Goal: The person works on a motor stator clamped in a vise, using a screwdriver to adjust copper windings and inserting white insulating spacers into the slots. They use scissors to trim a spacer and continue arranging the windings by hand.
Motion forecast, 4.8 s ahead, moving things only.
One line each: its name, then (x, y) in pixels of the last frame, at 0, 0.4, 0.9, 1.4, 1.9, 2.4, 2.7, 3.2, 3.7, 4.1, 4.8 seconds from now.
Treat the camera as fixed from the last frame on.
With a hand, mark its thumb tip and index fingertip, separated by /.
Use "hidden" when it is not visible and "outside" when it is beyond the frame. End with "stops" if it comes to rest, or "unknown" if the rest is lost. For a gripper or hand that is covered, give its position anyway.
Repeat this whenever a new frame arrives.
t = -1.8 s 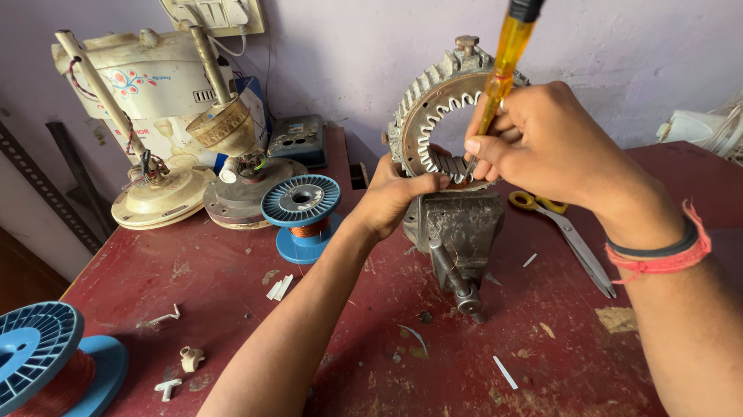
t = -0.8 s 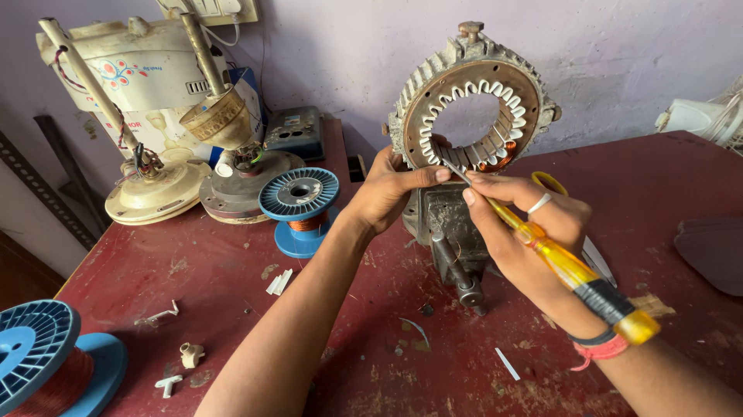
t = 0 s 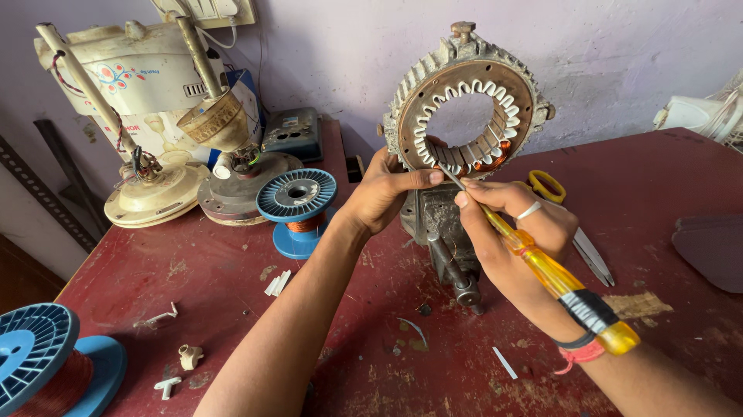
yellow-handled screwdriver: (524, 244) (516, 248) (546, 238) (524, 246) (518, 240) (517, 239) (522, 237) (517, 244) (542, 246) (551, 238) (559, 233)
left hand: (436, 179)/(437, 146) (434, 169)/(437, 145) (438, 169)/(438, 153) (438, 175)/(438, 149) (434, 169)/(434, 158) (435, 168)/(431, 156) (437, 170)/(440, 161) (436, 172)/(441, 161) stops
right hand: (464, 194)/(472, 191) (460, 199)/(469, 195) (481, 192)/(487, 190) (473, 203)/(481, 201) (470, 199)/(476, 194) (467, 204)/(474, 198) (470, 197)/(476, 192) (467, 206)/(474, 198) (479, 197)/(489, 199) (486, 191)/(493, 194) (489, 191)/(497, 194)

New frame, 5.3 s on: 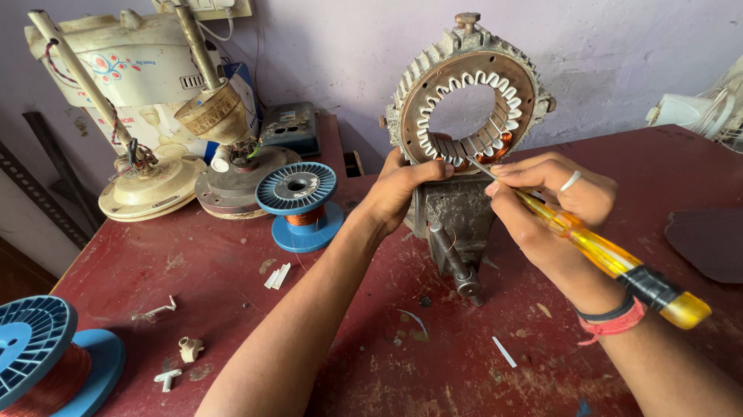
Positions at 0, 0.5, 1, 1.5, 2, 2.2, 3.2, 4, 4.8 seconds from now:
yellow-handled screwdriver: (565, 225) (563, 228) (555, 233) (543, 238) (536, 233) (554, 229) (536, 235) (538, 209) (532, 223)
left hand: (446, 169)/(449, 147) (455, 166)/(452, 145) (455, 170)/(454, 149) (455, 169)/(454, 150) (451, 168)/(451, 150) (451, 169)/(451, 150) (448, 167)/(433, 146) (451, 170)/(438, 143) (458, 175)/(445, 140)
right hand: (497, 182)/(506, 186) (496, 184)/(505, 190) (492, 185)/(501, 187) (486, 189)/(496, 189) (483, 189)/(492, 186) (490, 180)/(497, 181) (486, 181)/(494, 182) (533, 206)/(544, 211) (524, 215)/(548, 211)

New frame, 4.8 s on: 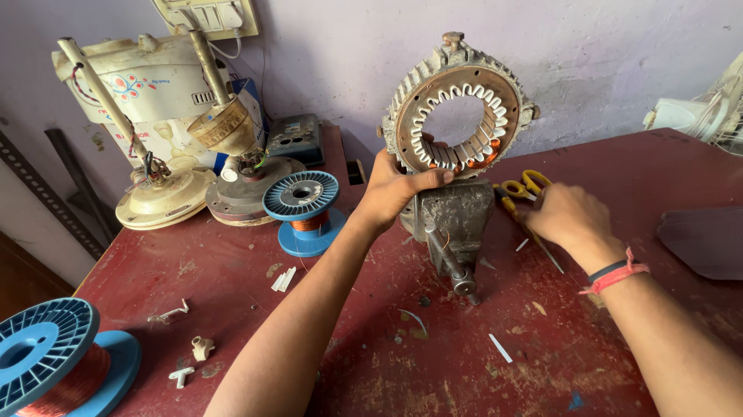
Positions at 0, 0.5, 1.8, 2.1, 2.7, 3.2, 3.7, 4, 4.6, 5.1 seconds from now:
thin copper wire strand: (446, 240) (446, 235) (456, 205) (451, 208) (427, 264) (388, 331) (386, 340) (388, 335) (477, 185) (469, 198)
left hand: (448, 178)/(436, 145) (443, 178)/(440, 150) (446, 178)/(437, 142) (447, 178)/(439, 145) (447, 177)/(441, 151) (448, 178)/(440, 148) (436, 171)/(423, 124) (445, 170)/(405, 112) (436, 176)/(412, 116) (405, 220)/(442, 201)
right hand: (518, 216)/(541, 211) (462, 191)/(454, 174) (471, 201)/(455, 187) (461, 206)/(460, 197) (441, 266)/(439, 270) (409, 335)/(398, 330) (401, 342)/(403, 339) (411, 334)/(399, 330) (487, 180)/(499, 183) (486, 198)/(497, 199)

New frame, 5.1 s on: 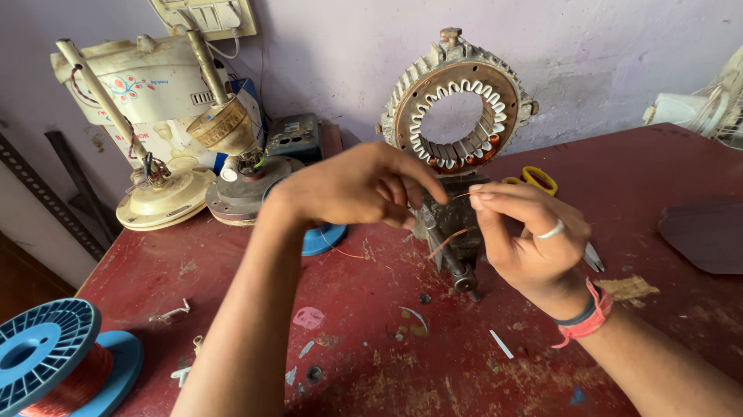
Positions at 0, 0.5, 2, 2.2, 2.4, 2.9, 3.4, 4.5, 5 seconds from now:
thin copper wire strand: (464, 196) (460, 226) (451, 177) (429, 164) (441, 168) (456, 160) (450, 145) (441, 149) (444, 147)
left hand: (400, 218)/(437, 198) (436, 236)/(460, 223) (447, 169)/(431, 168) (411, 128)/(393, 160) (342, 80)/(351, 118) (329, 91)/(389, 107) (354, 84)/(428, 106) (364, 88)/(431, 106) (361, 89)/(427, 107)
right hand: (480, 195)/(490, 195) (468, 226)/(482, 227) (439, 199)/(454, 185) (429, 205)/(451, 182) (426, 199)/(454, 173) (445, 172)/(468, 157) (452, 153)/(459, 128) (425, 182)/(447, 148) (430, 174)/(452, 143)

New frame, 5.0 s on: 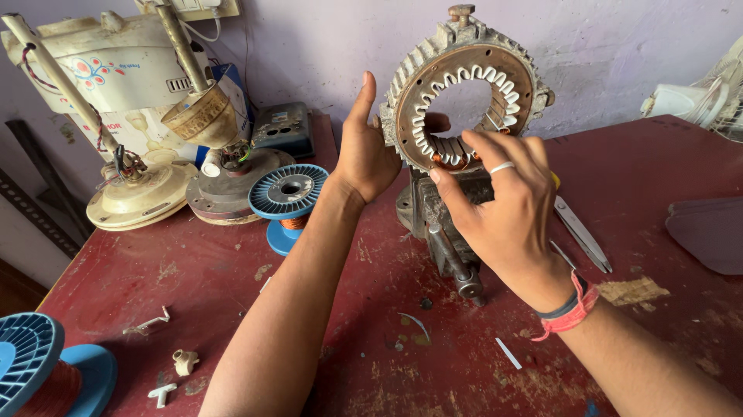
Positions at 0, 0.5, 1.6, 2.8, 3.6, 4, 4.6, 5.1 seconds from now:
thin copper wire strand: (456, 141) (452, 154) (447, 159) (445, 168) (459, 170) (462, 170) (461, 184) (467, 200)
left hand: (365, 75)/(436, 97) (364, 75)/(434, 102) (374, 82)/(436, 99) (379, 153)/(409, 129) (434, 165)/(433, 137) (437, 164)/(440, 141) (437, 162)/(437, 143) (442, 174)/(442, 137)
right hand: (443, 171)/(468, 137) (454, 162)/(463, 152) (447, 165)/(457, 160) (450, 176)/(456, 172) (467, 176)/(472, 167) (471, 178)/(475, 170) (473, 190)/(474, 187) (478, 198)/(477, 198)

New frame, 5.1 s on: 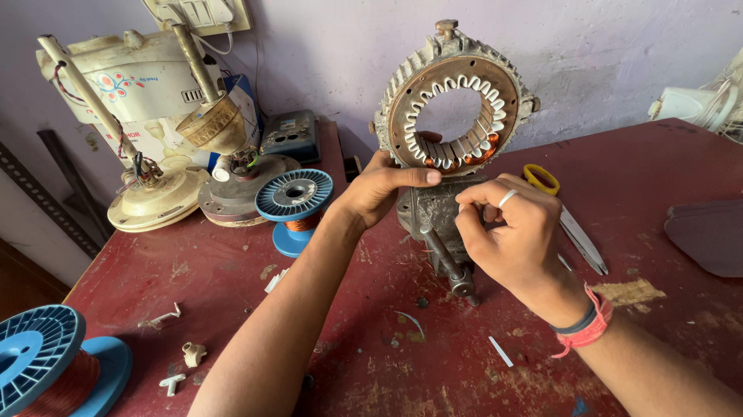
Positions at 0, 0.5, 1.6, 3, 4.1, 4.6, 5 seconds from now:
thin copper wire strand: (456, 203) (455, 208) (467, 185) (405, 281) (424, 245) (410, 275) (412, 275)
left hand: (435, 178)/(437, 141) (433, 168)/(435, 143) (443, 180)/(441, 144) (442, 174)/(436, 141) (442, 173)/(438, 147) (442, 172)/(434, 135) (356, 221)/(359, 167)
right hand: (467, 200)/(465, 200) (467, 202)/(466, 206) (475, 185)/(476, 184) (412, 279)/(419, 284) (425, 248)/(461, 267) (401, 280)/(441, 289) (410, 278)/(430, 278)

